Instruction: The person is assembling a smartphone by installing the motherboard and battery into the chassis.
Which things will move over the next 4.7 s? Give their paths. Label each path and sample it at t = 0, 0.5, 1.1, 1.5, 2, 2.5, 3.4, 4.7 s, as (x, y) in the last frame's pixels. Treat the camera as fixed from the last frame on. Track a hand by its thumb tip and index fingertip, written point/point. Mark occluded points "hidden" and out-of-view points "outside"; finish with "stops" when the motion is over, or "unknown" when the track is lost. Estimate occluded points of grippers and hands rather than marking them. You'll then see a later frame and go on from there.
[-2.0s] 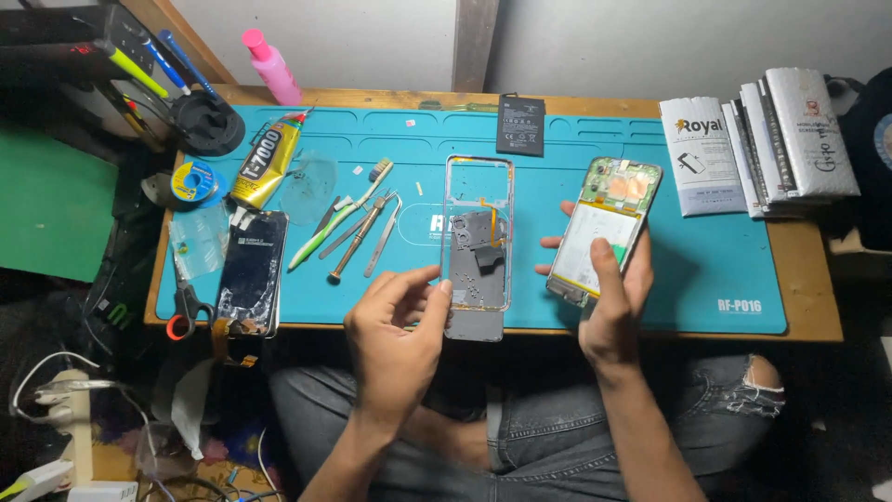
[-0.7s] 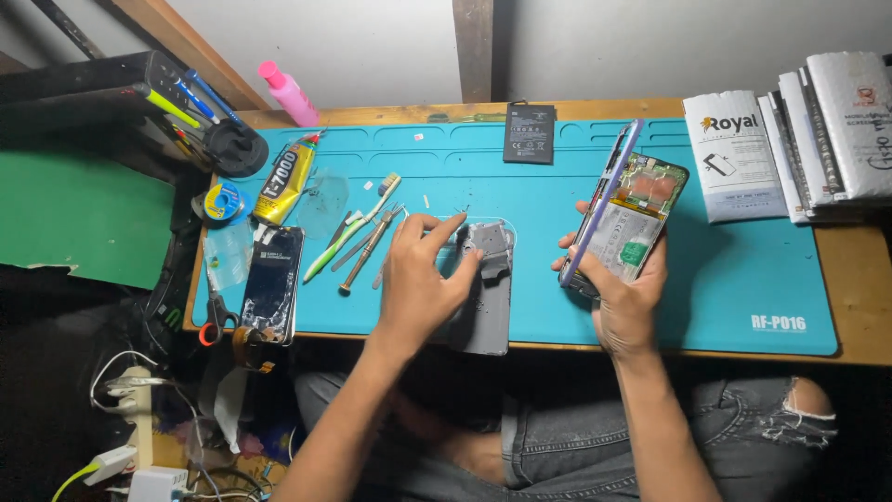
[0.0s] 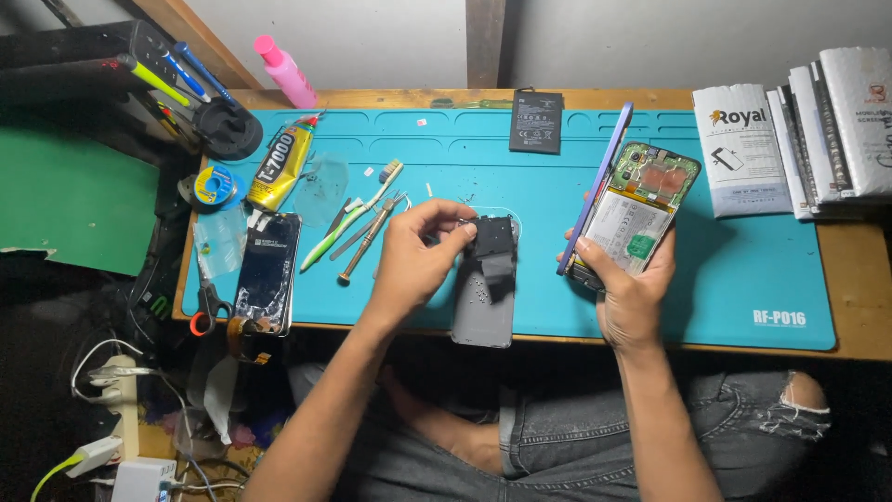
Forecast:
opened smartphone with cracked screen: (634, 216) (629, 219) (631, 220) (626, 220) (623, 220) (605, 233) (560, 263) (590, 235)
purple phone frame with orange flex cable: (595, 190) (582, 189) (528, 212) (491, 282) (486, 285) (477, 269) stops
black motherboard cover plate: (489, 245) (490, 277) stops
left hand: (473, 233)/(473, 217) (477, 242)/(472, 230) (495, 264)/(493, 265) (457, 322)/(457, 325) (452, 325)/(451, 331) (467, 308)/(467, 308) (544, 242)/(538, 231) (594, 275)/(585, 262)
right hand: (575, 240)/(632, 198) (572, 236)/(628, 200) (586, 229)/(631, 198) (589, 231)/(624, 194) (589, 231)/(620, 194) (655, 233)/(595, 193) (596, 267)/(574, 219) (639, 225)/(592, 194)

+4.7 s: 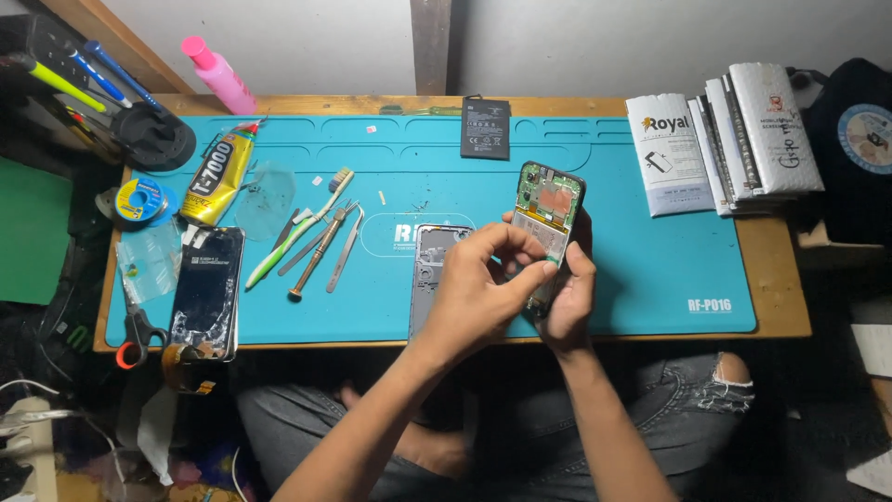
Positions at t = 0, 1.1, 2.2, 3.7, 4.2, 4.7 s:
left hand: (549, 271)/(540, 260) (542, 258)/(533, 249) (539, 260)/(533, 250) (532, 259)/(524, 256) (532, 267)/(526, 252) (527, 257)/(520, 259)
right hand: (588, 223)/(544, 195) (566, 229)/(574, 178) (574, 222)/(578, 179) (568, 228)/(563, 180) (572, 225)/(568, 179) (554, 226)/(554, 178)

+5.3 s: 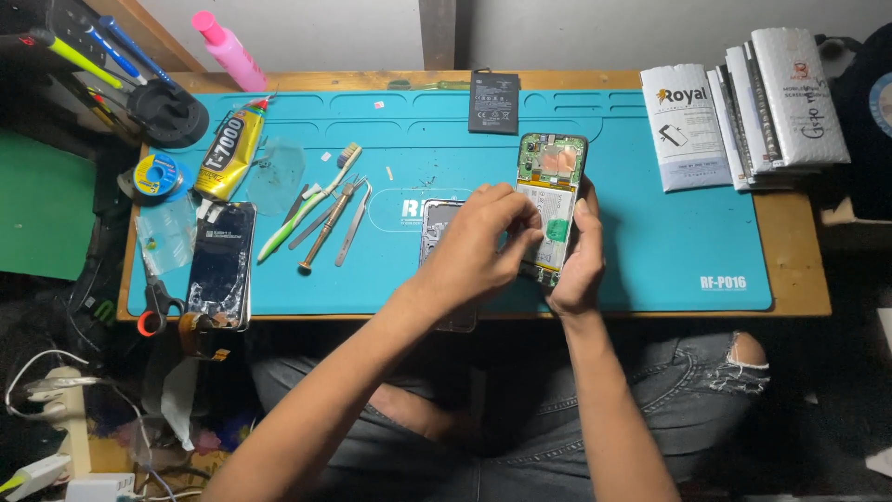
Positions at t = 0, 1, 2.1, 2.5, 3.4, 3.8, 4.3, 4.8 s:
opened smartphone with cracked screen: (549, 206) (542, 199) (549, 197) (558, 195) stops
left hand: (534, 234)/(532, 232) (546, 244)/(536, 245) (550, 245)/(545, 254) (558, 240)/(553, 249) (562, 226)/(557, 237) (563, 228)/(561, 243) (564, 235)/(560, 225) (557, 244)/(553, 244)
right hand: (585, 197)/(583, 155) (570, 190)/(556, 149) (578, 188)/(562, 148) (588, 188)/(578, 150) (575, 185)/(581, 155) stops

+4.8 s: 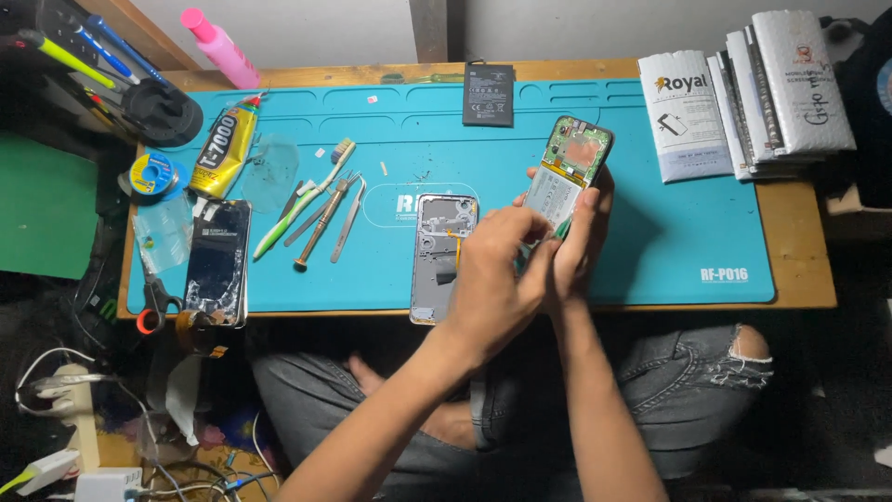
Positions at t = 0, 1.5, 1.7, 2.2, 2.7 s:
opened smartphone with cracked screen: (560, 190) (568, 200) (585, 201) (595, 216) (606, 207)
left hand: (553, 242)/(549, 242) (580, 226)/(563, 224) (568, 219)/(564, 224) (436, 240)/(439, 244) (424, 246)/(424, 252)
right hand: (593, 187)/(582, 153) (603, 197)/(564, 164) (620, 196)/(555, 173) (566, 240)/(589, 171) (568, 230)/(614, 163)

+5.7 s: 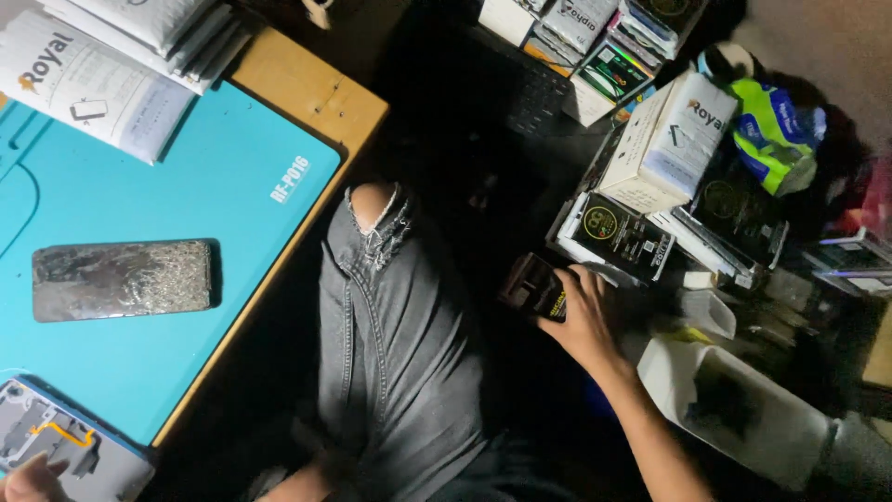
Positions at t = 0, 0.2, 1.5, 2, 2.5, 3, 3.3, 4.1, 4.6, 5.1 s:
purple phone frame with orange flex cable: (70, 446) (70, 446) (70, 446) (84, 457) (77, 455) (65, 453) outside outside outside outside
grey phone back cover: (73, 452) (73, 452) (73, 452) (88, 462) (81, 460) (69, 458) outside outside outside outside
black motherboard cover plate: (59, 441) (59, 441) (59, 441) (77, 453) (68, 448) (54, 446) outside outside outside outside
black Meetoo LCD pouch: (537, 289) (535, 283) (74, 465) (57, 471) (54, 463) (62, 442) (98, 466) outside (68, 495) outside
right hand: (540, 315)/(556, 270) (519, 300)/(543, 271) (12, 434)/(14, 426) outside outside/(0, 423) (12, 438)/(16, 400) outside/(60, 427) outside/(42, 469) outside/(32, 443) outside

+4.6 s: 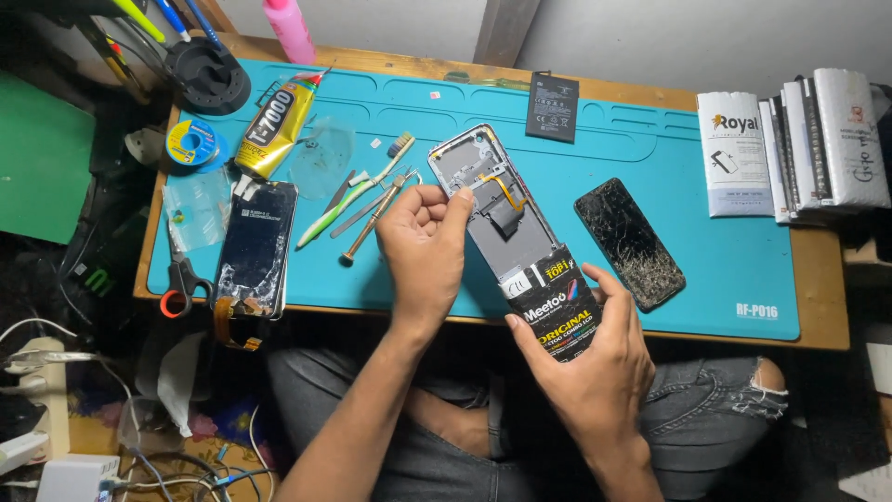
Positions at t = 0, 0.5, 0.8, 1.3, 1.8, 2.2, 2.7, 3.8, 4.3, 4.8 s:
purple phone frame with orange flex cable: (495, 206) (517, 216) (516, 224) (549, 218) hidden hidden hidden hidden hidden hidden
grey phone back cover: (498, 213) (520, 223) (519, 230) hidden hidden hidden hidden hidden hidden hidden
black motherboard cover plate: (492, 199) (524, 227) (526, 243) hidden hidden hidden hidden hidden hidden hidden
black Meetoo LCD pouch: (556, 307) (558, 293) (557, 292) (559, 273) (635, 272) (639, 259) (719, 268) outside outside outside
left hand: (462, 196)/(458, 207) (494, 230)/(485, 229) (474, 221)/(483, 195) (520, 261)/(525, 234) (511, 255)/(511, 257) (511, 267)/(512, 218) (511, 323)/(517, 275) unknown
right hand: (516, 326)/(592, 270) (522, 310)/(591, 254) (520, 311)/(585, 252) (527, 295)/(586, 225) (655, 278)/(641, 219) (703, 251)/(626, 201) (789, 274)/(717, 207) outside outside outside

